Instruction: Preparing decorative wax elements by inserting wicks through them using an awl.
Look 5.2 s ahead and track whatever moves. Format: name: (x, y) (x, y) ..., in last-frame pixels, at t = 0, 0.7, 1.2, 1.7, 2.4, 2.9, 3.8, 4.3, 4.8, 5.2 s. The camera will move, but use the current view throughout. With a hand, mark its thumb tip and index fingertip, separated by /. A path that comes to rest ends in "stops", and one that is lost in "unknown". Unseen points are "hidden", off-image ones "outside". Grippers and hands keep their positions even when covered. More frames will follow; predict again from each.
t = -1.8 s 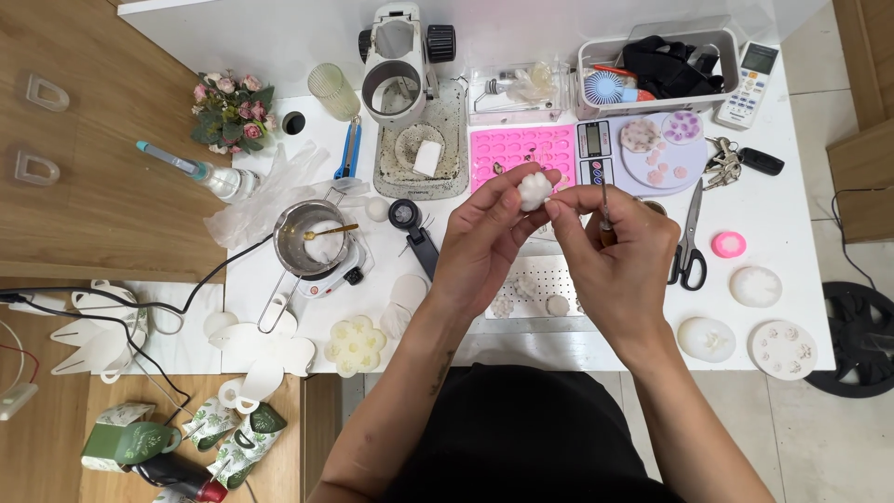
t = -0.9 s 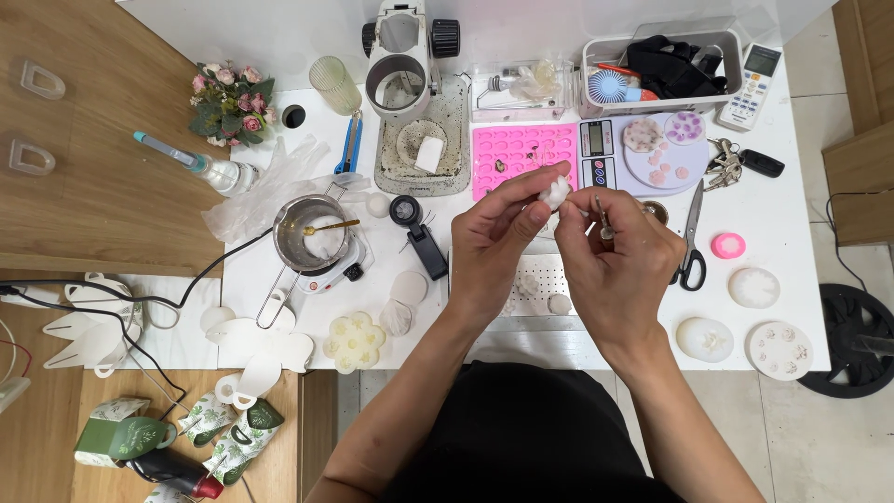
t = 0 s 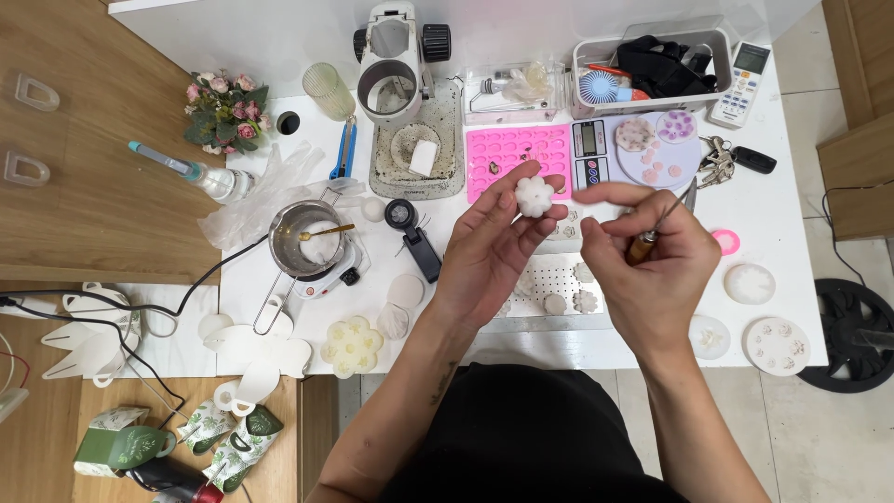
white wax flower: (534, 197) (532, 200) (548, 205) (553, 202) (450, 239) (497, 242) (460, 263) (408, 294) (421, 275) hidden
wooden-handled awl: (647, 240) (636, 251) (630, 242) (624, 247) (702, 290) (670, 298) (630, 309) stops
short white wick: (560, 210) (560, 218) (561, 214) hidden hidden (674, 294) hidden hidden hidden hidden
white wick: hidden hidden hidden hidden hidden hidden hidden hidden (576, 132) (594, 159)
left hand: (503, 196)/(533, 163) (508, 207)/(530, 170) (537, 223)/(545, 182) (547, 224)/(550, 181) (445, 244)/(450, 219) (489, 241)/(496, 221) (455, 267)/(450, 250) (402, 299)/(397, 282) (418, 279)/(417, 259) (563, 179)/(570, 169)
right hand: (586, 221)/(615, 235) (572, 227)/(573, 214) (570, 217)/(577, 210) (568, 215)/(573, 212) (680, 279)/(678, 282) (672, 305)/(681, 294) (584, 155)/(580, 151) (547, 143)/(548, 140) (564, 134)/(567, 133) (605, 144)/(608, 140)

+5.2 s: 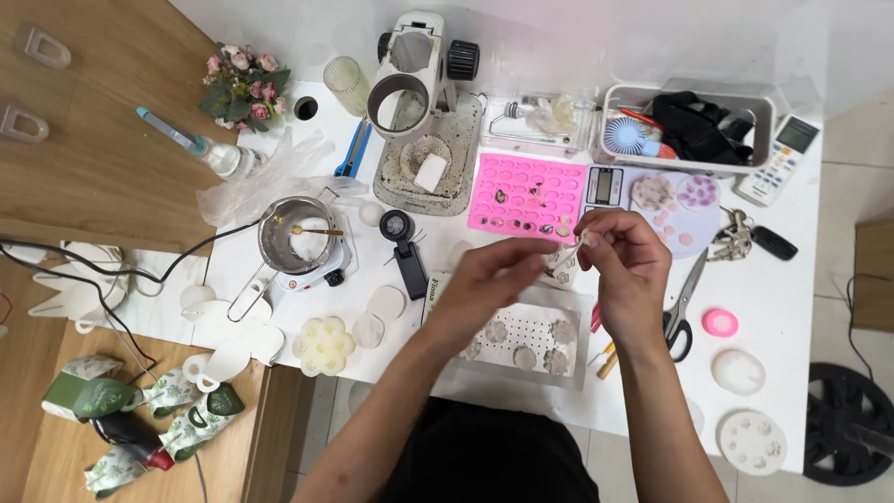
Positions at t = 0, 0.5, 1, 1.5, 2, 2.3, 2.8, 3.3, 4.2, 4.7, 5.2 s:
white wax flower: hidden hidden hidden hidden hidden hidden hidden (440, 317) (418, 312) (421, 312) (445, 292)
short white wick: hidden hidden hidden hidden (659, 343) (570, 350) (624, 305) (552, 219) hidden hidden hidden
white wick: (573, 247) (581, 289) hidden hidden hidden hidden hidden hidden hidden hidden hidden
left hand: (535, 263)/(548, 251) (549, 278)/(554, 272) (412, 293)/(419, 291) (432, 340)/(438, 339) (497, 369)/(501, 364) (560, 364)/(566, 361) (536, 336)/(537, 322) (443, 331)/(445, 300) (423, 327)/(422, 297) (427, 327)/(428, 298) (451, 311)/(448, 274)
right hand: (587, 235)/(591, 232) (608, 275)/(615, 272) (593, 243)/(596, 231) (673, 384)/(677, 380) (649, 359)/(652, 360) (577, 361)/(574, 355) (626, 308)/(625, 307) (556, 225)/(557, 219) (550, 217)/(554, 200) (543, 216)/(535, 204) (548, 208)/(539, 200)

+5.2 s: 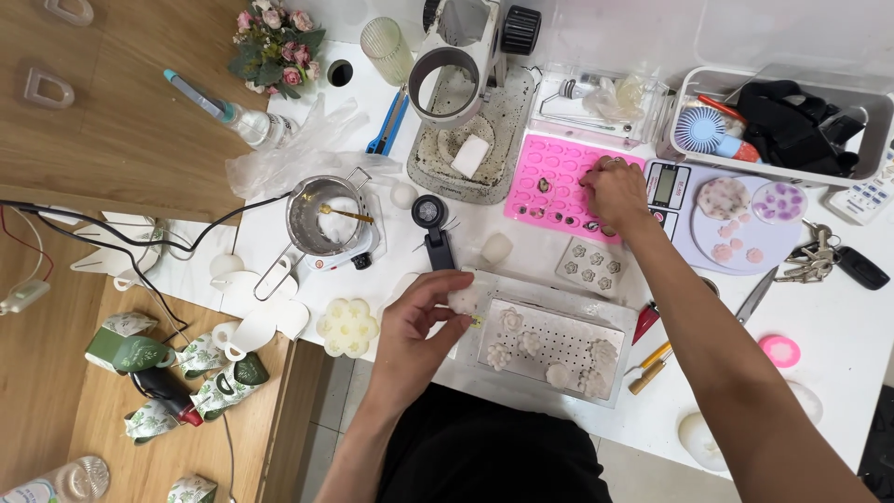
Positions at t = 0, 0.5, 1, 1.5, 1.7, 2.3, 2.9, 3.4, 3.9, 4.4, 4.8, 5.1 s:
white wax flower: (464, 299) (487, 304) (527, 308) (507, 387) (499, 413) (511, 434) (516, 450) (519, 463) (516, 478) (518, 464) (517, 469) (516, 477)
wick with metal tab: hidden (597, 197) (628, 240) (581, 342) (547, 415) hidden hidden (556, 448) (559, 454) (553, 450) (554, 448) (555, 457)
left hand: (468, 321)/(469, 280) (491, 323)/(497, 285) (525, 327)/(539, 292) (511, 404)/(529, 376) (502, 431)/(519, 410) (508, 434)/(509, 430) (512, 453)/(524, 451) (520, 471)/(537, 450) outside/(533, 459) (524, 497)/(532, 444) (523, 500)/(533, 447) outside/(535, 459)
right hand: (593, 194)/(585, 184) (597, 192)/(600, 191) (635, 235)/(632, 228) (608, 406)/(593, 402) (566, 437)/(563, 414) (553, 450)/(559, 440) (552, 431)/(568, 431) (575, 463)/(584, 453) (573, 462)/(578, 463) (568, 462)/(570, 460) (565, 457)/(566, 453) (571, 456)/(565, 451)

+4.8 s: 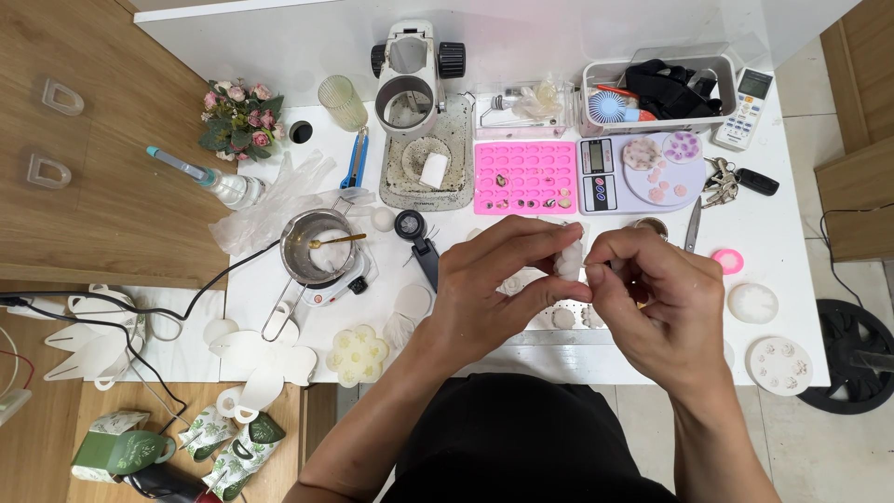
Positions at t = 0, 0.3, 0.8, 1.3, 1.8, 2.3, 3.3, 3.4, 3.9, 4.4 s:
white wax flower: (568, 260) (570, 261) (577, 266) (575, 256) (577, 254) (514, 245) (619, 233) (616, 231) (613, 223) (606, 219)
wooden-handled awl: (634, 319) (634, 319) (634, 319) (634, 319) (634, 319) (634, 319) outside (883, 304) (829, 352) (776, 364)
wick with metal tab: (585, 265) (589, 264) (594, 262) (600, 260) (600, 261) (521, 250) (619, 265) (616, 266) (619, 254) (612, 243)
left hand: (580, 291)/(574, 226) (582, 291)/(579, 229) (589, 298)/(584, 238) (583, 291)/(585, 227) (575, 278)/(581, 233) (507, 252)/(516, 224) (608, 258)/(629, 193) (606, 253)/(627, 187) (610, 250)/(620, 181) (600, 246)/(616, 187)
right hand: (596, 268)/(595, 262) (599, 268)/(594, 263) (600, 267)/(599, 259) (599, 269)/(607, 252) (610, 277)/(625, 247) (679, 295)/(679, 293) (822, 284)/(772, 257) (801, 281)/(753, 254) (728, 294)/(743, 279) (690, 296)/(723, 288)

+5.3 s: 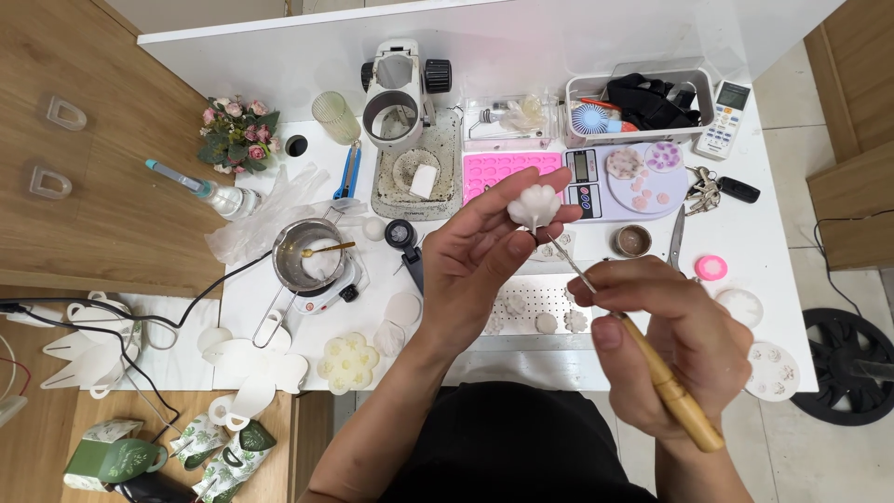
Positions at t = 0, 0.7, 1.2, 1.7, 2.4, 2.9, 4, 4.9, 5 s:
wooden-handled awl: (651, 358) (626, 362) (652, 356) (641, 354) (614, 353) (603, 340) (750, 348) (669, 293) (727, 323)
left hand: (527, 235)/(533, 174) (541, 241)/(547, 190) (515, 225)/(536, 178) (519, 213)/(542, 183) (526, 218)/(541, 191) (520, 221)/(535, 193) (537, 241)/(536, 199) (509, 229)/(521, 218) (496, 215)/(513, 209)
right hand: (602, 313)/(608, 285) (592, 277)/(609, 291) (611, 274)/(621, 290) (599, 269)/(614, 292) (572, 261)/(592, 280) (564, 253)/(575, 265) (713, 286)/(695, 278) (670, 270)/(619, 219) (705, 267)/(670, 261)

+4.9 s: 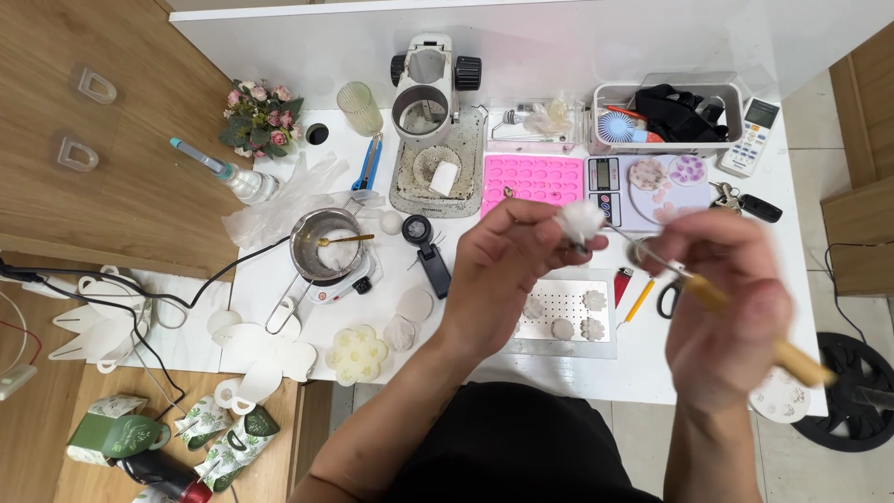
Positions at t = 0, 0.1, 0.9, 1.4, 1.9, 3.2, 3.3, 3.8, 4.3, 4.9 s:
white wax flower: (580, 219) (577, 210) (582, 205) (584, 204) (596, 205) (628, 242) (626, 241) (530, 167) (561, 178) (564, 178)
wooden-handled awl: (726, 307) (785, 343) (707, 338) (647, 341) (673, 247) hidden hidden (748, 286) (705, 294) (710, 294)
wick with metal tab: (580, 245) (579, 235) (582, 229) (582, 227) (611, 225) hidden hidden (530, 196) (556, 202) (550, 201)
left hand: (553, 232)/(565, 221) (541, 216)/(557, 211) (559, 216)/(573, 189) (559, 215)/(573, 188) (589, 243)/(578, 190) (631, 282)/(620, 227) (631, 282)/(616, 227) (513, 180)/(536, 150) (522, 174)/(565, 160) (525, 175)/(569, 170)
right hand: (732, 285)/(672, 229) (766, 284)/(721, 275) (668, 238)/(687, 284) (620, 250)/(643, 282) (730, 242)/(669, 256) (668, 258)/(645, 220) (680, 251)/(653, 221) (722, 265)/(701, 262) (644, 246)/(655, 230) (653, 265)/(656, 238)

